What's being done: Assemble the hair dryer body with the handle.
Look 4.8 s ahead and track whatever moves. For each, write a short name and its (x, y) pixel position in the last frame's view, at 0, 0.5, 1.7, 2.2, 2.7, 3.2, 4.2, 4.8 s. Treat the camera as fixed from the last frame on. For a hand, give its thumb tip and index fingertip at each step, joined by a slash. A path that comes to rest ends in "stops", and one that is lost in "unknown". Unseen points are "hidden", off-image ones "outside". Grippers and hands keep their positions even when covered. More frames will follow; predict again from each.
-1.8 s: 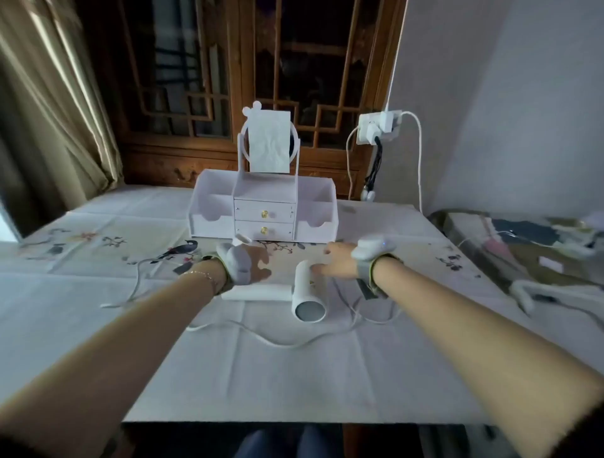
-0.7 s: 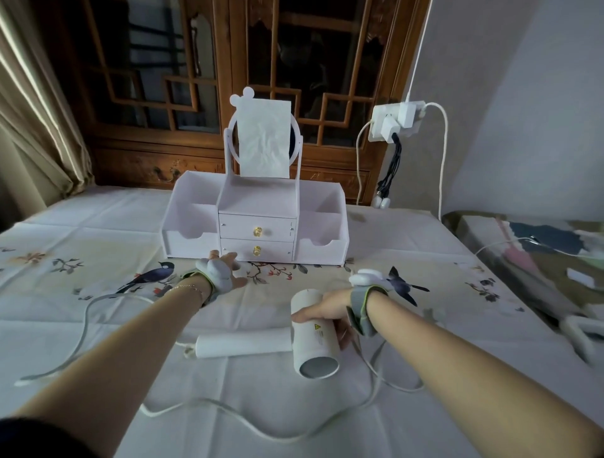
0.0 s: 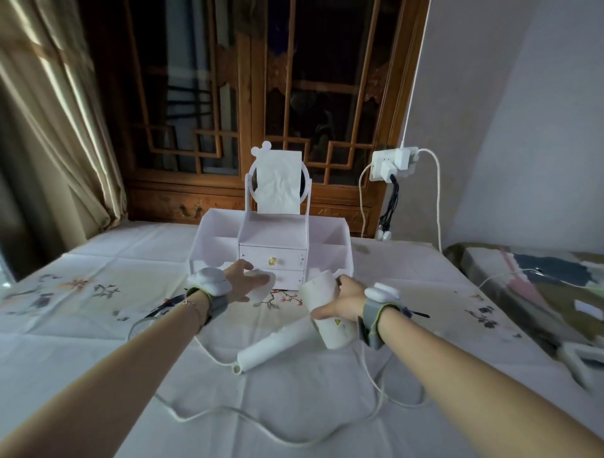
white hair dryer with power cord: (321, 318) (330, 272) (312, 283) (311, 284) (306, 285) stops
white hair dryer nozzle: (260, 283) (275, 253) (258, 272) (255, 275) stops
left hand: (269, 274)/(252, 268) (281, 238)/(276, 249) (286, 264)/(274, 265) (283, 265)/(274, 263) (277, 245)/(264, 261) (255, 254)/(260, 264) (243, 247)/(251, 269) (243, 256)/(250, 272)
right hand: (311, 314)/(330, 293) (329, 286)/(326, 239) (294, 296)/(297, 251) (303, 243)/(315, 254) (300, 248)/(323, 253) (301, 250)/(320, 260) stops

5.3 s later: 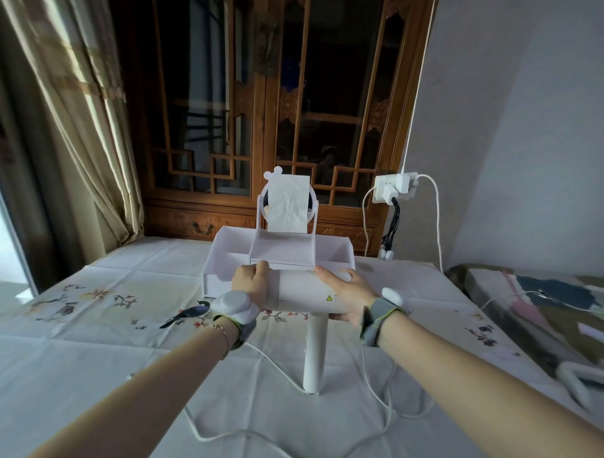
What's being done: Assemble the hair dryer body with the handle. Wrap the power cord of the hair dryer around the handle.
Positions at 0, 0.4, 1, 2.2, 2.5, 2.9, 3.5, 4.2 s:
white hair dryer with power cord: (315, 300) (315, 300) (316, 301) (338, 303) (354, 264) (369, 251) (374, 245) (368, 240)
white hair dryer nozzle: (269, 289) (270, 289) (268, 291) (298, 278) (326, 216) (361, 190) (385, 185) (406, 194)
left hand: (265, 259)/(267, 284) (267, 261)/(270, 284) (264, 262)/(267, 282) (274, 276)/(283, 290) (246, 295)/(278, 280) (238, 304)/(257, 284) (240, 267)/(232, 272) (300, 229)/(317, 234)
right hand: (313, 264)/(327, 273) (314, 265)/(327, 273) (313, 269)/(326, 277) (321, 319)/(331, 285) (332, 268)/(348, 237) (349, 242)/(364, 225) (358, 234)/(376, 222) (362, 217)/(369, 233)

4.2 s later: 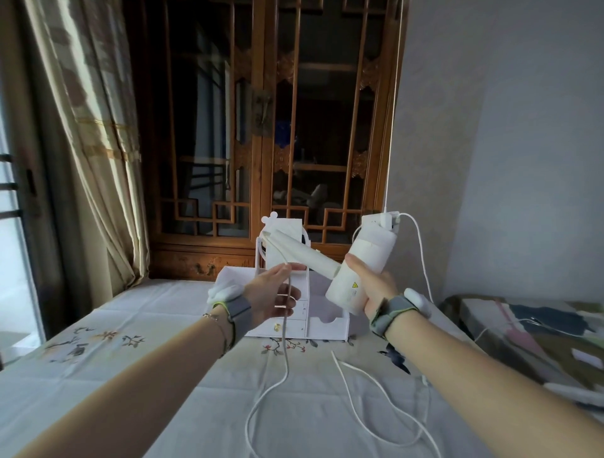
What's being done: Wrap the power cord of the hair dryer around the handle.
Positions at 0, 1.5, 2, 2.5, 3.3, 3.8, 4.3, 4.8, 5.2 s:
white hair dryer with power cord: (350, 274) (334, 300) (346, 280) (350, 284) (336, 311) (336, 283) (338, 280) (335, 305) (325, 319)
white hair dryer nozzle: (377, 234) (321, 252) (356, 234) (355, 235) (309, 264) (337, 232) (349, 233) (318, 253) (292, 280)
left hand: (292, 267)/(307, 270) (306, 296)/(301, 307) (322, 314)/(327, 315) (286, 325)/(286, 346) (287, 310)/(282, 326) (303, 299)/(313, 317) (290, 307)/(283, 343) (276, 317)/(253, 322) (294, 327)/(271, 328)
right hand: (343, 255)/(351, 268) (311, 286)/(338, 270) (333, 255)/(350, 260) (351, 258)/(345, 271) (314, 299)/(329, 281) (320, 263)/(346, 256) (337, 254)/(337, 264) (325, 285)/(326, 279) (304, 317)/(310, 284)

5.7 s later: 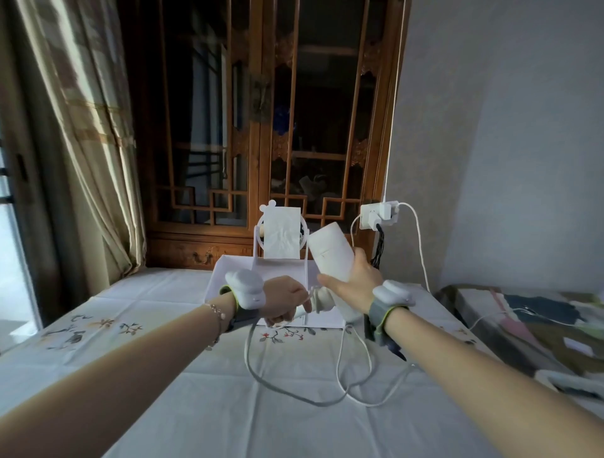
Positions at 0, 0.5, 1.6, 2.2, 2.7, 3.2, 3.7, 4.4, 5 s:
white hair dryer with power cord: (338, 285) (348, 276) (338, 293) (333, 261) (349, 260) (354, 267) (337, 300) (333, 278) (354, 270)
white hair dryer nozzle: (327, 238) (368, 234) (314, 243) (318, 213) (365, 212) (355, 215) (308, 253) (337, 229) (365, 227)
left hand: (303, 291)/(307, 310) (301, 289)/(299, 315) (288, 298)/(274, 311) (294, 269)/(299, 285) (293, 275)/(307, 292) (276, 301)/(283, 313) (289, 305)/(275, 317) (309, 283)/(310, 300) (292, 307)/(292, 334)
right hand: (318, 274)/(345, 255) (344, 248)/(350, 265) (319, 285)/(325, 263) (311, 255)/(338, 223) (343, 232)/(349, 242) (357, 244)/(346, 255) (316, 292)/(323, 273) (317, 257)/(346, 257) (353, 244)/(350, 258)

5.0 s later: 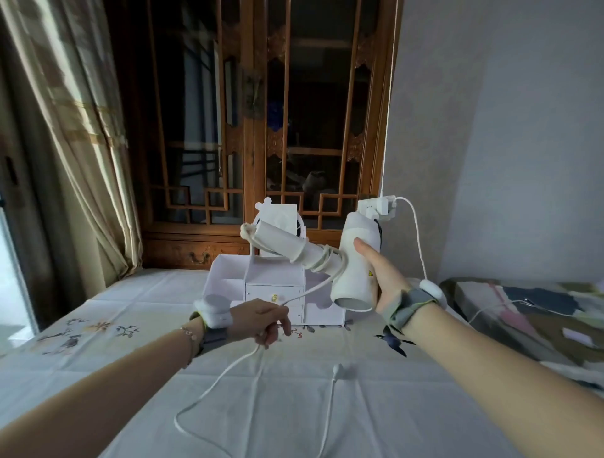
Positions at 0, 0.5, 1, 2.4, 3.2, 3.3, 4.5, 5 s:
white hair dryer with power cord: (351, 267) (339, 283) (326, 295) (345, 280) (331, 288) (333, 285) (354, 268) (343, 292)
white hair dryer nozzle: (361, 223) (324, 228) (301, 247) (336, 226) (313, 238) (316, 236) (350, 215) (320, 242)
left hand: (288, 306)/(289, 333) (269, 290)/(271, 299) (295, 279)/(287, 292) (260, 321)/(262, 329) (291, 281)/(283, 296) (288, 281)/(284, 293) (278, 295)/(275, 297) (288, 276)/(285, 282)
right hand: (349, 240)/(346, 254) (328, 260)/(325, 267) (300, 285)/(322, 264) (340, 253)/(335, 262) (310, 275)/(331, 260) (312, 270)/(336, 256) (354, 241)/(343, 254) (322, 280)/(336, 263)

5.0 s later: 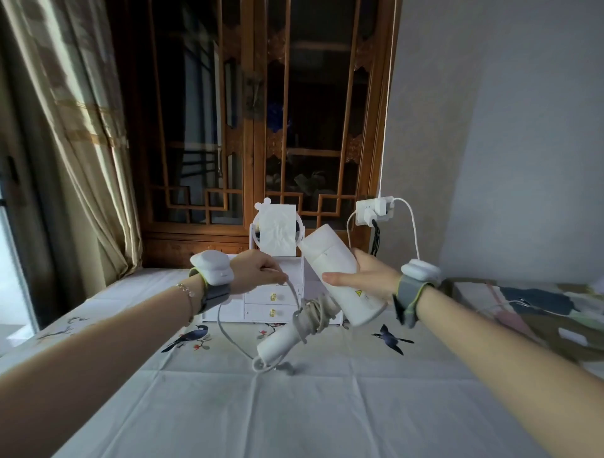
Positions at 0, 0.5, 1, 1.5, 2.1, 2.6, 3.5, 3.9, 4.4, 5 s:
white hair dryer with power cord: (341, 290) (345, 269) (346, 268) (348, 286) (332, 301) (334, 274) (348, 269) (335, 301) (322, 298) (328, 298)
white hair dryer nozzle: (318, 241) (352, 221) (357, 221) (329, 234) (305, 257) (337, 225) (356, 221) (312, 248) (301, 251) (335, 259)
left hand: (287, 274)/(284, 281) (297, 273)/(295, 286) (291, 291)/(301, 296) (276, 318)/(283, 321) (290, 292)/(290, 293) (301, 282)/(300, 280) (292, 312)/(294, 309) (276, 310)/(280, 303) (290, 288)/(286, 289) (297, 316)/(297, 276)
right hand: (320, 278)/(334, 262) (333, 247)/(356, 250) (343, 241)/(344, 253) (337, 267)/(334, 270) (309, 290)/(319, 276) (318, 253)/(347, 250) (348, 243)/(344, 253) (320, 285)/(322, 279) (299, 283)/(316, 273) (319, 269)/(326, 289)

